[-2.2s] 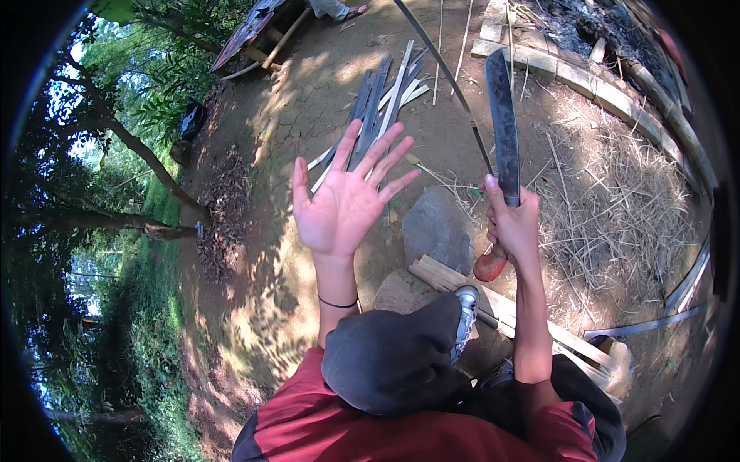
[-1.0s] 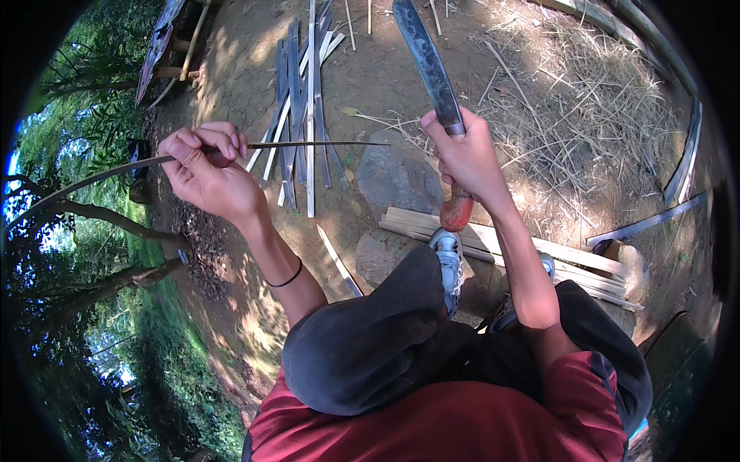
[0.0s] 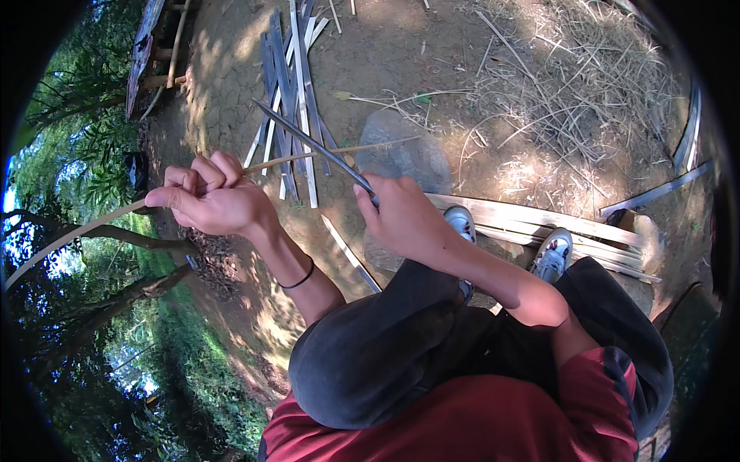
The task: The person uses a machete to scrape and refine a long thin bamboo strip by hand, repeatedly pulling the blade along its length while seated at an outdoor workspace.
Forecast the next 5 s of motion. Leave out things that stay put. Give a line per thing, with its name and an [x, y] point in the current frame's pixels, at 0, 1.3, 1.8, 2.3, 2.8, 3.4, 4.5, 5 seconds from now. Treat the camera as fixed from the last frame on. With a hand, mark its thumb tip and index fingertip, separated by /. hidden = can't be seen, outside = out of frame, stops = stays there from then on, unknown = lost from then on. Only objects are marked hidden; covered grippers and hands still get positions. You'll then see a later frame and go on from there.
machete with reddish wooden handle: [341, 165] [303, 204] [293, 197] [338, 179] [342, 171] [296, 193] [329, 176] [315, 185]
long thin bamboo strip: [191, 192] [164, 234] [169, 238] [172, 237] stops
left hand: [145, 206]/[194, 194] [106, 275]/[153, 244] [117, 299]/[161, 252] [109, 298]/[160, 253] [111, 298]/[160, 251] [107, 294]/[158, 253] [106, 282]/[153, 238] [108, 288]/[158, 243]
right hand: [358, 194]/[366, 197] [334, 233]/[346, 229] [336, 229]/[346, 219] [357, 213]/[366, 214] [363, 209]/[371, 212] [337, 230]/[346, 223] [369, 214]/[373, 204] [354, 224]/[362, 216]

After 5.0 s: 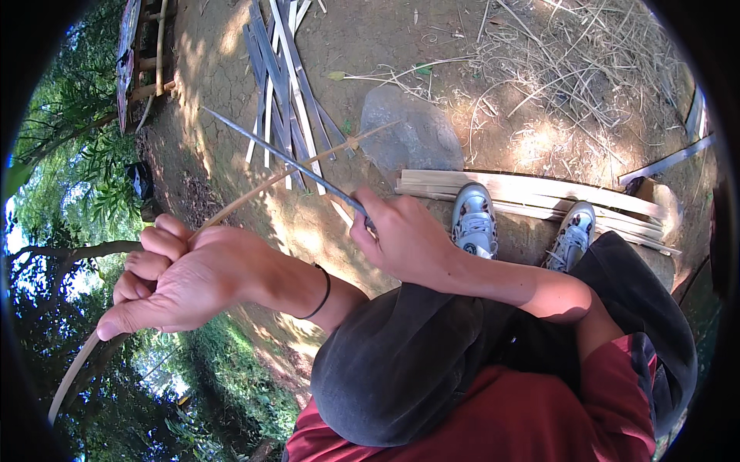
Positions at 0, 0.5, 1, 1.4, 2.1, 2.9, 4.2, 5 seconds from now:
machete with reddish wooden handle: [314, 178] [288, 179] [312, 166] [299, 177] [305, 161] [336, 152] [338, 147] [323, 148]
long thin bamboo strip: [156, 268] [153, 265] [147, 268] [148, 263] [167, 269] [173, 272] [179, 264] [160, 256]
left hand: [102, 346]/[143, 284] [94, 352]/[136, 281] [91, 340]/[141, 283] [86, 345]/[138, 276] [101, 370]/[151, 295] [121, 376]/[159, 302] [109, 372]/[166, 290] [93, 352]/[149, 286]
right hand: [363, 218]/[371, 207] [347, 223]/[351, 204] [348, 214]/[358, 214] [356, 227]/[362, 204] [350, 220]/[352, 161] [364, 198]/[376, 154] [364, 199]/[374, 148] [369, 193]/[378, 152]

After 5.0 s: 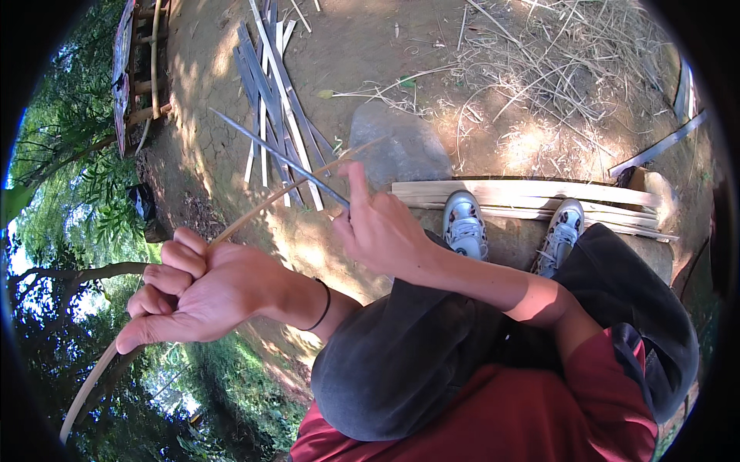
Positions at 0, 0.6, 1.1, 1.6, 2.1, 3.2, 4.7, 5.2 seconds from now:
machete with reddish wooden handle: [308, 176] [374, 164] [410, 164] [384, 91] hidden hidden [496, 64] [592, 20]
long thin bamboo strip: [173, 281] [177, 273] [184, 275] [84, 240] hidden [516, 51] [495, 85] [496, 102]
left hand: [120, 359]/[166, 305] [114, 355]/[160, 300] [120, 347]/[167, 299] [50, 256]/[88, 247] unknown
right hand: [353, 213]/[357, 175] [387, 187]/[394, 165] [409, 183]/[423, 161] [389, 108]/[403, 91] unknown

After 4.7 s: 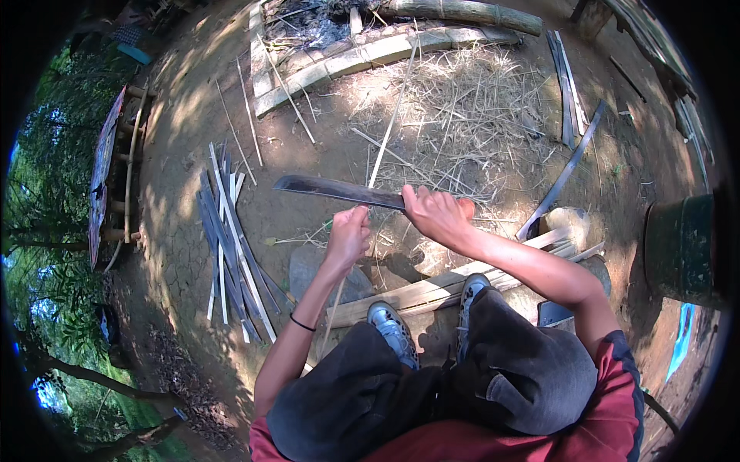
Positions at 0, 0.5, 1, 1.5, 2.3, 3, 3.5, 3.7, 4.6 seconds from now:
machete with reddish wooden handle: [368, 196] [433, 127] [378, 191] [444, 116] [379, 196] [396, 194] [458, 140] [404, 199] [467, 142]
long thin bamboo strip: [363, 213] [369, 223] [368, 210] [376, 232] [370, 213] [373, 209] [397, 236] [397, 215] [399, 245]
left hand: [364, 203]/[362, 224] [368, 219]/[361, 246] [365, 206]/[356, 234] [378, 229]/[368, 255] [365, 215]/[360, 241] [371, 206]/[364, 232] [395, 231]/[385, 255] [395, 214]/[384, 236] [400, 240]/[387, 260]
right hand: [417, 197]/[421, 197] [455, 161]/[465, 160] [428, 195]/[432, 195] [468, 146]/[477, 147] [427, 194]/[430, 194] [434, 217]/[443, 209] [475, 172]/[482, 168] [447, 226]/[455, 217] [488, 178]/[493, 176]

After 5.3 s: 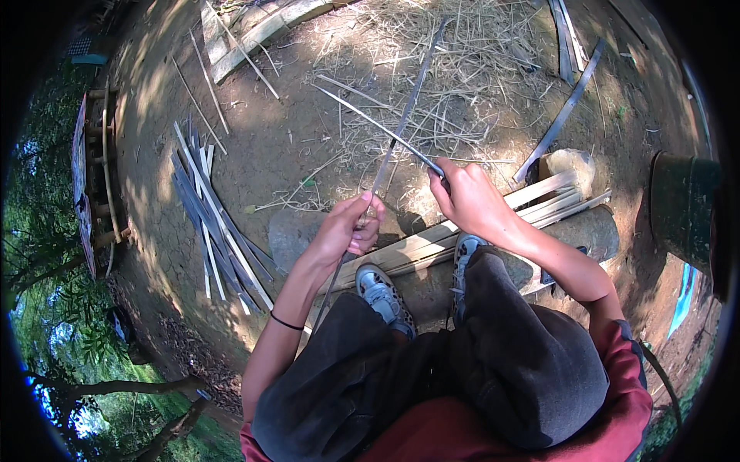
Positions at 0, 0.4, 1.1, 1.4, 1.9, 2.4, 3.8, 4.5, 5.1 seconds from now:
machete with reddish wooden handle: [402, 142] [368, 181] [392, 152] [390, 164] [471, 125] [443, 135] [459, 150] [428, 142] [356, 157]
long thin bamboo strip: [372, 198] [353, 189] [344, 194] [342, 200] [330, 219] [337, 232] [286, 213] [287, 205] [323, 186]
left hand: [369, 191]/[376, 217] [353, 184]/[353, 202] [346, 194]/[341, 209] [343, 202]/[340, 214] [330, 218]/[328, 233] [340, 225]/[328, 250] [286, 202]/[294, 220] [286, 201]/[297, 214] [328, 177]/[326, 210]
right hand: [435, 182]/[441, 178] [412, 206]/[423, 196] [424, 185]/[432, 181] [425, 189]/[432, 182] [474, 140]/[480, 143] [457, 156]/[464, 156] [464, 165]/[466, 176] [439, 168]/[446, 177] [391, 182]/[391, 174]

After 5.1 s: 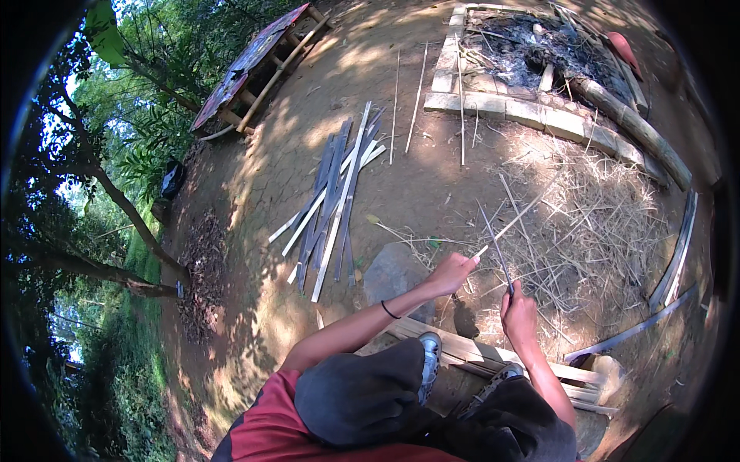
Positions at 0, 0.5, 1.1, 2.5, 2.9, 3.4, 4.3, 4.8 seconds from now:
machete with reddish wooden handle: [503, 261] [527, 196] [541, 157] [486, 223] [528, 183] [479, 227] [556, 150] [501, 233]
long thin bamboo strip: [472, 261] [489, 200] [476, 169] [450, 237] [457, 247] [445, 244] [469, 245] [462, 245]
left hand: [479, 259]/[459, 277] [493, 196]/[468, 221] [489, 150]/[469, 180] [455, 220]/[451, 247] [457, 240]/[449, 266] [449, 233]/[448, 260] [467, 242]/[461, 266] [464, 229]/[456, 258]
right hand: [510, 295]/[513, 290] [545, 238]/[552, 221] [563, 202]/[581, 222] [518, 254]/[535, 251] [549, 217]/[565, 218] [523, 254]/[539, 250] [576, 193]/[592, 205] [543, 261]/[558, 259]

